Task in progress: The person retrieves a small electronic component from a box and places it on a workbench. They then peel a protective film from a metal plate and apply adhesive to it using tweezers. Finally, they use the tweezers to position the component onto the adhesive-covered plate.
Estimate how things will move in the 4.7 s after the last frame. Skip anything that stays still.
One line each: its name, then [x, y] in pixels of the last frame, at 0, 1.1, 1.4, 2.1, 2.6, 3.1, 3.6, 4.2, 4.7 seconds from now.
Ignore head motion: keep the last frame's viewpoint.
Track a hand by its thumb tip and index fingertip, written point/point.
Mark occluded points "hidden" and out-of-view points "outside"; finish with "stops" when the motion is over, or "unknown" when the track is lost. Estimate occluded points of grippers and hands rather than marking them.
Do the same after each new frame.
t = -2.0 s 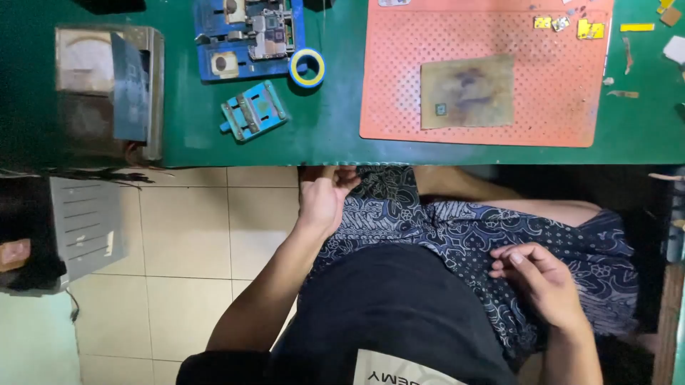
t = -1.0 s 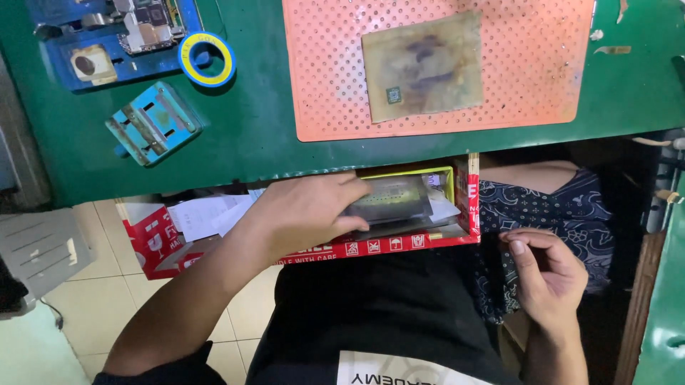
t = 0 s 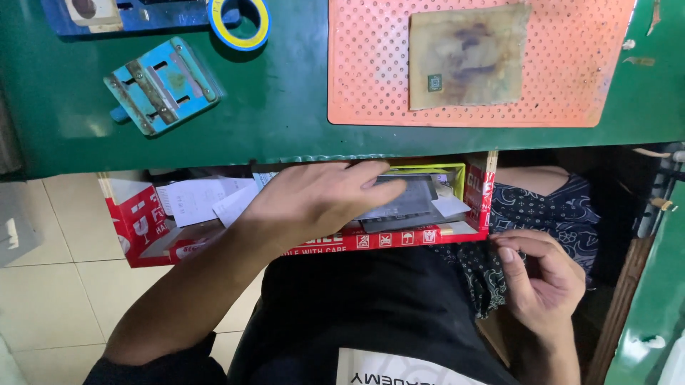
stack of metal stencils: [398, 196] [407, 180] [410, 180] [414, 179] [411, 178] [410, 177] [399, 185] [396, 205] hidden
perforated square metal stencil: hidden hidden hidden hidden hidden hidden [422, 172] [543, 244] [503, 227]
left hand: [360, 194]/[402, 180] [349, 193]/[386, 182] [358, 190]/[400, 167] [364, 189]/[403, 169] [365, 196]/[398, 166] [366, 193]/[390, 166] [357, 196]/[387, 168] [378, 292]/[417, 243] [371, 140]/[358, 118]
right hand: [501, 247]/[501, 248] [492, 236]/[497, 244] [431, 177]/[465, 196] [427, 180]/[469, 186] [433, 183]/[462, 169] [428, 188]/[461, 175] [439, 175]/[449, 172] [577, 269]/[587, 267] [542, 253]/[535, 256]

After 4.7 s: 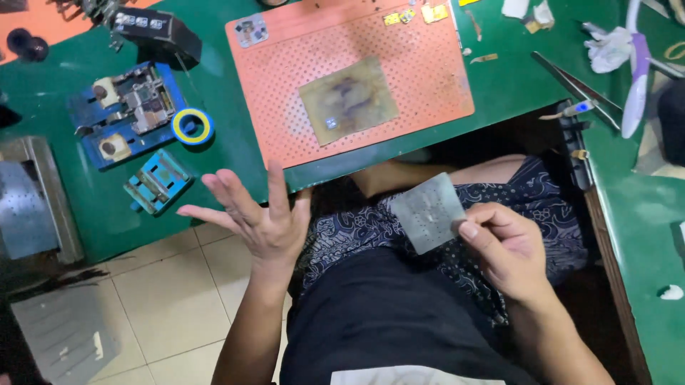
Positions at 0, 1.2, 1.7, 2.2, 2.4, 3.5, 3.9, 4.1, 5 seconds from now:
perforated square metal stencil: [428, 212] [432, 244] [422, 224] [420, 221] [422, 222] [427, 223] [432, 227] [440, 230] hidden
left hand: [304, 175]/[274, 160] [443, 222]/[426, 230] [433, 200]/[430, 212] [430, 198]/[431, 208] [432, 199]/[434, 208] [435, 201]/[443, 204] [435, 204]/[439, 211] [443, 209]/[441, 219] [650, 268]/[679, 271]
right hand: [465, 224]/[462, 229] outside outside outside outside outside outside [666, 304]/outside outside

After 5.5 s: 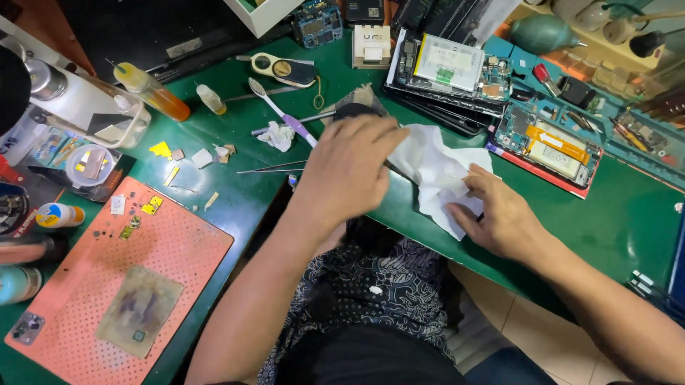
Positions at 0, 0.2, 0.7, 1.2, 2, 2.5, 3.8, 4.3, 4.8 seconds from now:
piece of white tape: [454, 185] [453, 175] [472, 132] [456, 174] [436, 207] [377, 283] [368, 333] [351, 309] [336, 308]
white tissue sheet: [455, 198] [445, 187] [429, 180] stops
white tissue sheet: [420, 153] [413, 127] stops
black computer mouse: [355, 113] [372, 126] [404, 136] [392, 141] stops
small crumpled white scrap: [376, 290] [376, 290] [376, 290] [363, 285] [244, 189] [175, 134] [175, 134] [175, 134] hidden
left hand: [383, 169]/[403, 134] [364, 150]/[388, 98] [404, 160]/[409, 110] [360, 278]/[362, 276] [234, 222]/[239, 222] [108, 358]/[93, 359] [412, 193]/[416, 189] [397, 206]/[390, 204] [328, 340]/[324, 330]
right hand: [450, 204]/[468, 183] [447, 196]/[465, 174] [473, 171]/[478, 141] [459, 201]/[469, 181] [448, 226]/[449, 204] [388, 283]/[378, 269] [373, 320]/[377, 315] [361, 307]/[359, 295] [356, 303]/[349, 300]

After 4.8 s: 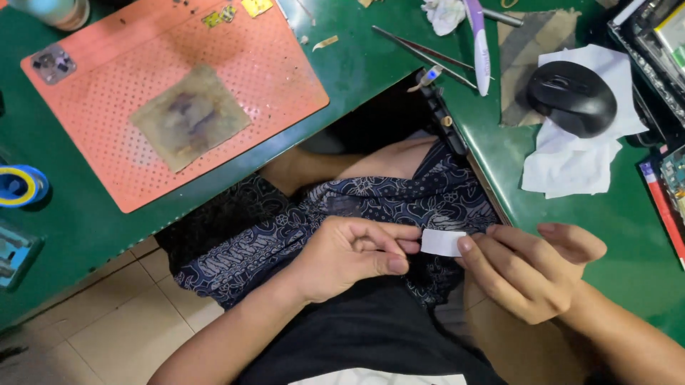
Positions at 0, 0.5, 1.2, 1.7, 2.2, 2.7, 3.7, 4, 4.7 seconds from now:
piece of white tape: [443, 243] [412, 225] [421, 235] [420, 226] [417, 227] [419, 228] [419, 197] stops
small square chip: hidden hidden hidden [410, 233] [407, 233] [404, 227] [398, 216] [406, 211] [408, 210]
left hand: [403, 268]/[403, 256] [415, 246]/[409, 240] [415, 244]/[393, 219] [418, 235]/[413, 224] [416, 233]/[412, 227] [418, 235]/[422, 232] [400, 217]/[403, 201] [407, 211]/[404, 200] [407, 210]/[405, 199]
right hand: [477, 250]/[464, 242] [432, 238]/[425, 194] [430, 242]/[424, 221] [429, 232]/[425, 191] [429, 235]/[422, 199] [429, 234]/[418, 200] [430, 203]/[430, 174] [426, 208]/[426, 182] [427, 207]/[424, 182]

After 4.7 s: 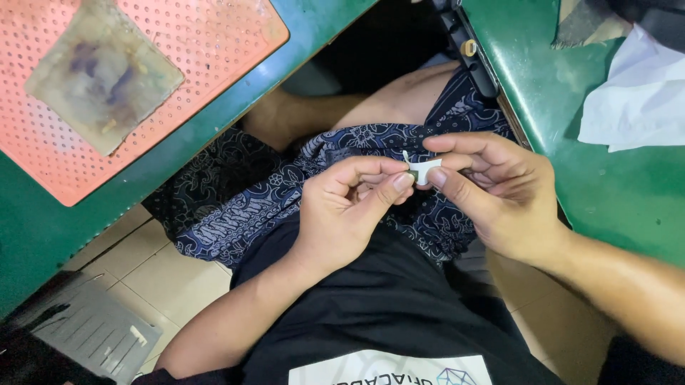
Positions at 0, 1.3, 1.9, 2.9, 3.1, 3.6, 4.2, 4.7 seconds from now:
perforated square metal stencil: [344, 171] [344, 171] [344, 171] [344, 171] [344, 171] [344, 171] [336, 170] [332, 194]
piece of white tape: [423, 169] [427, 190] [411, 201] [472, 148] [409, 224] [408, 213] [415, 213] [403, 185]
small square chip: [413, 174] [427, 193] hidden [471, 150] [408, 227] [406, 216] [416, 215] [404, 187]
left hand: [406, 185]/[405, 169] [406, 208]/[379, 152] [401, 218]/[368, 141] [128, 299]/[126, 299] [253, 248]/[258, 237] [321, 198]/[307, 165] [322, 188]/[318, 154] [317, 209]/[305, 159]
right hand: [435, 178]/[432, 141] [445, 195]/[445, 130] [448, 202]/[462, 162] [486, 151]/[483, 108] [434, 227]/[425, 190] [431, 218]/[423, 184] [444, 211]/[425, 172] [432, 187]/[418, 147]

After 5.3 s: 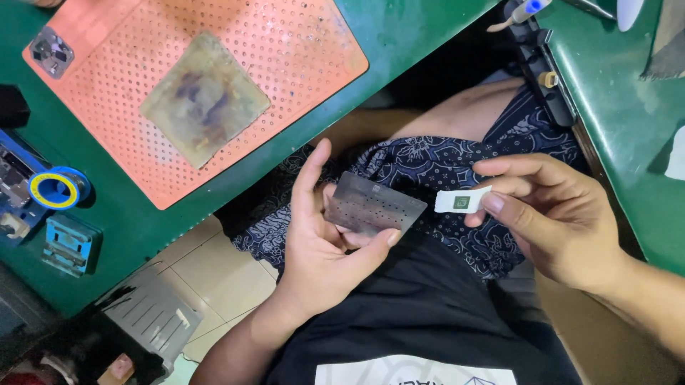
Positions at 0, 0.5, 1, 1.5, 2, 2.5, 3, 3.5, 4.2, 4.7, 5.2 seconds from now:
perforated square metal stencil: [375, 209] [368, 212] [371, 215] [376, 215] [378, 217] [379, 218] [380, 218] [381, 218] [384, 218] [400, 218] [405, 244]
piece of white tape: [461, 200] [459, 198] [457, 201] [459, 201] [459, 203] [457, 205] [458, 204] [457, 204] [456, 204] [457, 197] [456, 231]
left hand: [390, 234]/[323, 144] [364, 216]/[348, 198] [367, 218]/[350, 203] [373, 221]/[351, 176] [377, 224]/[354, 180] [379, 225]/[355, 180] [380, 226]/[355, 179] [381, 228]/[357, 190] [381, 228]/[358, 188] [377, 232]/[352, 223] [381, 250]/[383, 204]
right hand: [493, 205]/[481, 166] [489, 204]/[479, 168] [488, 208]/[475, 169] [490, 205]/[476, 170] [491, 206]/[474, 174] [488, 207]/[472, 174] [489, 207]/[471, 174] [487, 207]/[473, 174] [487, 208]/[472, 175] [484, 201]/[471, 169] [471, 235]/[458, 203]

